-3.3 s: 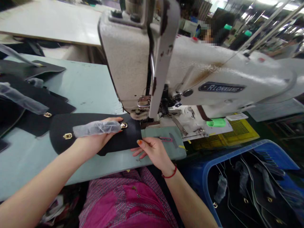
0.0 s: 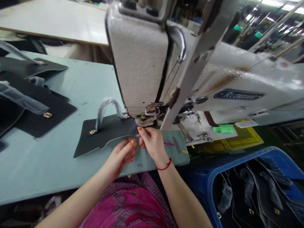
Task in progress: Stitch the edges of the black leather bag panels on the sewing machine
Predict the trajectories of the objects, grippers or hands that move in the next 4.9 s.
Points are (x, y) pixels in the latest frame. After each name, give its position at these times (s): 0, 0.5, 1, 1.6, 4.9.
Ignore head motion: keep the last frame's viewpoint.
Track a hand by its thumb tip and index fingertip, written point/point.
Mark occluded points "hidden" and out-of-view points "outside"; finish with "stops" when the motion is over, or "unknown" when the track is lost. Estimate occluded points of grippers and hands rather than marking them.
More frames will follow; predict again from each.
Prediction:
black leather bag panel with plastic-wrapped handle: (108, 132) (108, 131) (104, 133) (103, 131) (137, 168)
left hand: (135, 142)/(139, 145) (136, 129)/(131, 140) (138, 130)/(133, 140) (138, 127)/(131, 135) (126, 151)/(129, 140)
right hand: (138, 126)/(139, 140) (141, 129)/(139, 138) (144, 136)/(140, 142) (143, 155)/(139, 159) (140, 162)/(140, 165)

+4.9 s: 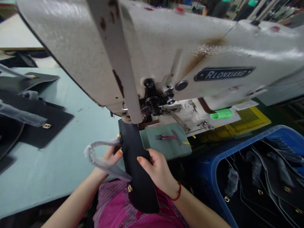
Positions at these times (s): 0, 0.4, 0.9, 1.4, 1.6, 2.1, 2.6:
black leather bag panel with plastic-wrapped handle: (137, 165) (136, 170) (136, 175) (133, 168) (132, 163) (131, 155) (128, 146)
left hand: (124, 149)/(127, 139) (132, 146)/(131, 140) (133, 147)/(131, 143) (131, 139)/(130, 135) (130, 134)/(129, 131) (129, 127)/(128, 123) (126, 119)/(127, 117)
right hand: (138, 158)/(140, 161) (139, 159)/(141, 160) (139, 158)/(141, 166) (136, 149)/(138, 157) (135, 144)/(137, 152) (132, 135)/(136, 143) (131, 128)/(138, 138)

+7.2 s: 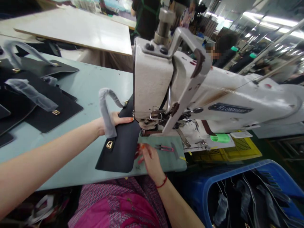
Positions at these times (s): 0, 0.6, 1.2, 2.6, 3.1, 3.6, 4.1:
black leather bag panel with plastic-wrapped handle: (123, 134) (129, 137) (130, 138) (129, 134) (132, 135) stops
left hand: (135, 119)/(135, 116) (133, 130)/(136, 128) (130, 130)/(136, 127) (132, 129)/(134, 125) (135, 134)/(137, 127) (135, 135)/(137, 129) (135, 135)/(137, 130)
right hand: (142, 145)/(135, 149) (137, 138)/(139, 148) (137, 137)/(143, 148) (143, 136)/(143, 142) (147, 131)/(149, 137) stops

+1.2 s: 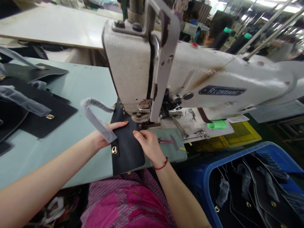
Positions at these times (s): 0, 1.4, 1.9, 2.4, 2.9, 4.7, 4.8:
black leather bag panel with plastic-wrapped handle: (127, 134) (126, 131) (129, 131) (129, 133) (129, 132) (125, 123) (124, 125)
left hand: (127, 126)/(132, 123) (128, 125)/(130, 121) (132, 130)/(133, 123) stops
right hand: (134, 132)/(140, 143) (140, 131)/(141, 137) (143, 126)/(146, 131) (143, 126)/(147, 131) (144, 126)/(147, 131) (139, 138)/(133, 141) (139, 139)/(132, 140)

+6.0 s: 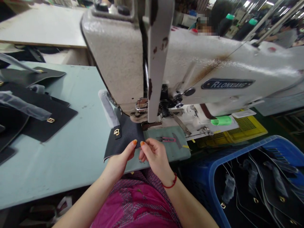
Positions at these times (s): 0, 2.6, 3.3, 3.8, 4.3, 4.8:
black leather bag panel with plastic-wrapped handle: (124, 130) hidden (110, 139) (107, 140) (107, 142) (108, 142)
right hand: (141, 142)/(142, 152) (144, 151)/(143, 157) (135, 128)/(137, 141) (135, 129)/(142, 141) (138, 125)/(145, 136) (142, 137)/(150, 148)

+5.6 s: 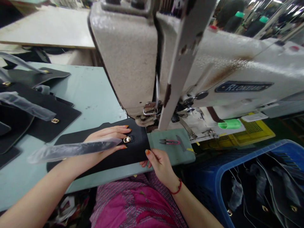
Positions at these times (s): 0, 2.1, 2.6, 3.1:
black leather bag panel with plastic-wrapped handle: (102, 146) (96, 135) stops
right hand: (146, 150)/(146, 165) (142, 127)/(139, 141) (141, 125)/(136, 137) (146, 146)/(141, 156)

